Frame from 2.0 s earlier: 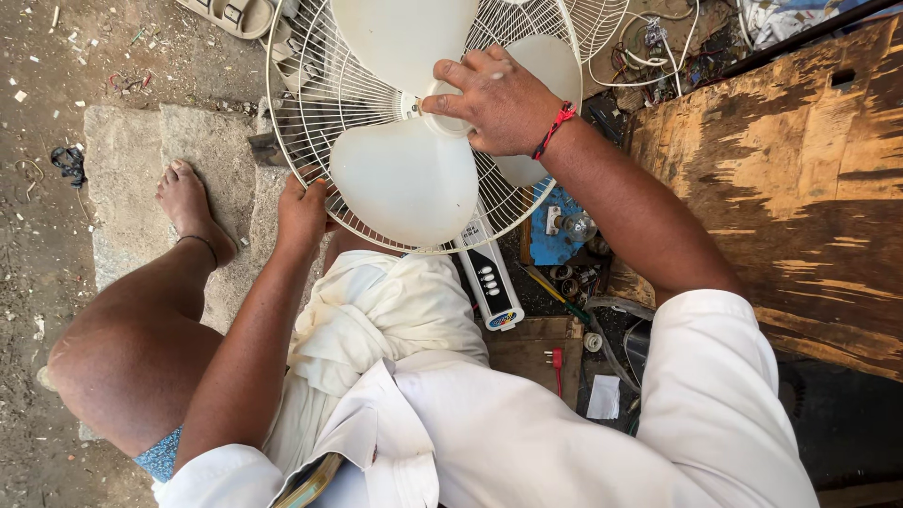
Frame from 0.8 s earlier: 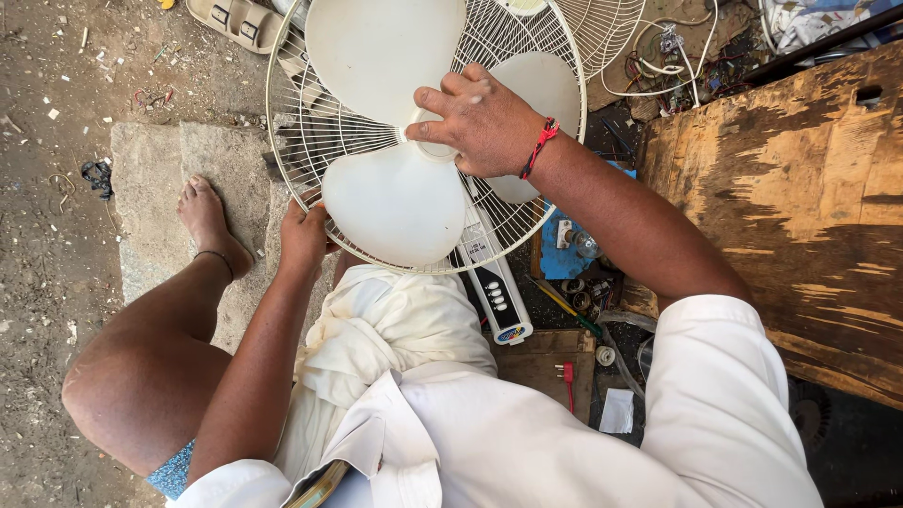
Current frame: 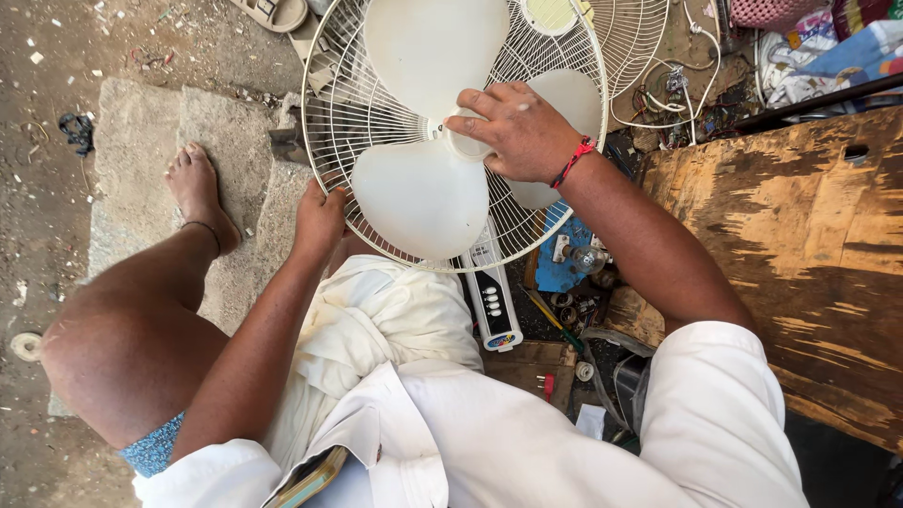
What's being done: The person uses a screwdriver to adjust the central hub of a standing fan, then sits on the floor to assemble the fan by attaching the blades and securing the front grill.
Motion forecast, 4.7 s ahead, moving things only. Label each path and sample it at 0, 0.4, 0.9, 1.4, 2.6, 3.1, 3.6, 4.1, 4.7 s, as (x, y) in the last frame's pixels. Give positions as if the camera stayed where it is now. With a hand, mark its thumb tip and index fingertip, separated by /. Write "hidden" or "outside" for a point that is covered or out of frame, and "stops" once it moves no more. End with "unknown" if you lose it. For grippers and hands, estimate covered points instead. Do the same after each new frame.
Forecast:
white fan body with rear grill and control panel: (449, 138) (457, 131) (462, 128) (464, 131) (462, 130) (464, 132) (452, 140) (419, 147) (439, 137)
white three-blade fan propeller: (473, 133) (480, 129) (487, 124) (484, 126) (481, 123) (484, 122) (467, 125) (429, 123) (448, 126)
front wire grill with yellow Crompton badge: (557, 17) (557, 17) (557, 17) (557, 17) (557, 17) (557, 17) (557, 17) (576, 47) (596, 80)
left hand: (341, 187)/(344, 173) (350, 184)/(355, 172) (359, 181)/(354, 167) (358, 183)/(353, 172) (360, 179)/(352, 167) (357, 173)/(352, 167) (340, 184)/(339, 179) (319, 196)/(311, 179) (338, 187)/(333, 180)
right hand: (491, 153)/(450, 123) (501, 153)/(464, 111) (483, 160)/(483, 95) (486, 158)/(469, 95) (484, 156)/(466, 92) (459, 140)/(502, 95) (636, 196)/(653, 182) (586, 330)/(588, 323) (620, 122)/(631, 106)

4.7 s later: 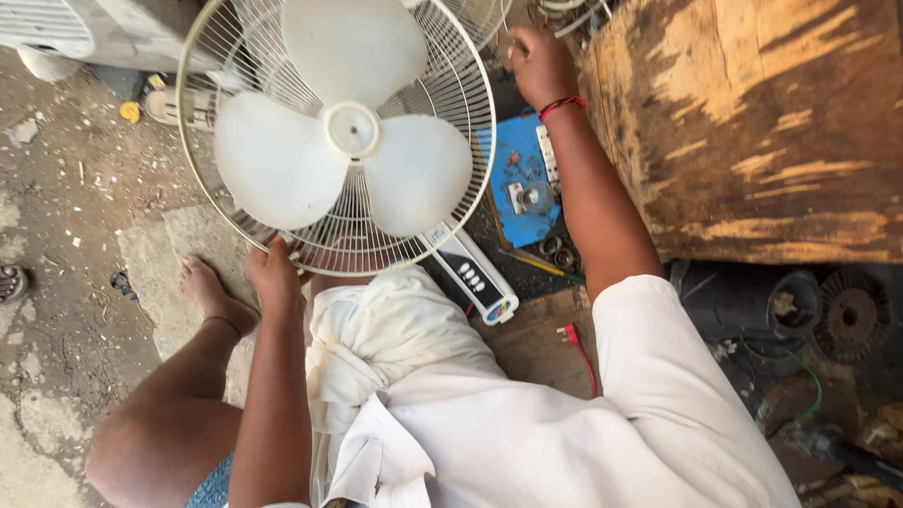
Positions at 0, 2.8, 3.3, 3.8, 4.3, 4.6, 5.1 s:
front wire grill with yellow Crompton badge: (466, 14) outside (368, 117) (352, 127) (352, 129) (352, 115) (349, 110)
left hand: (279, 230)/(277, 226) (227, 210)/(214, 190) (236, 211)/(242, 189) (230, 205)/(235, 207) (222, 202)/(227, 203) (220, 188)/(227, 191) (207, 188)/(195, 183)
right hand: (503, 41)/(505, 19) outside outside (450, 9)/(473, 21) (449, 21)/(440, 19) (466, 18)/(458, 10) (457, 25)/(464, 8)

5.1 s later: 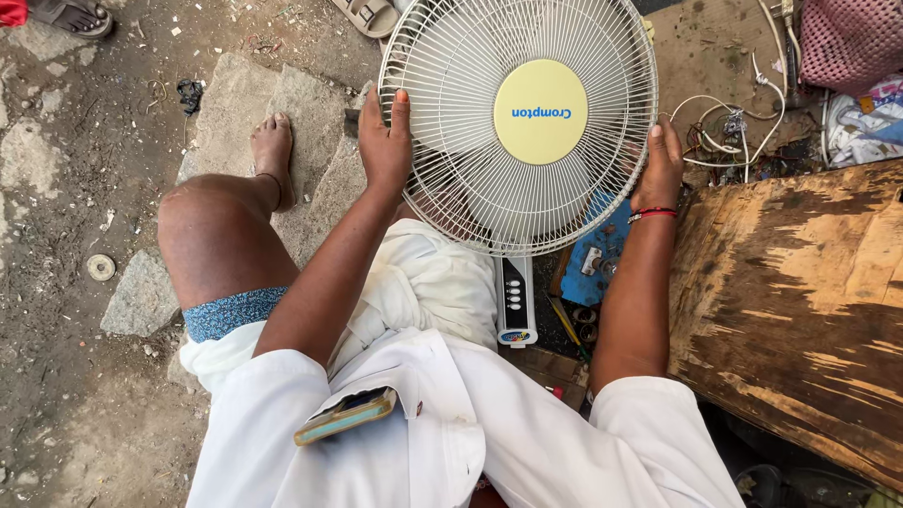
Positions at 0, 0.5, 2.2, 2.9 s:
white three-blade fan propeller: (531, 116) (526, 118) hidden (503, 113)
front wire grill with yellow Crompton badge: (540, 111) (535, 110) hidden (506, 108)

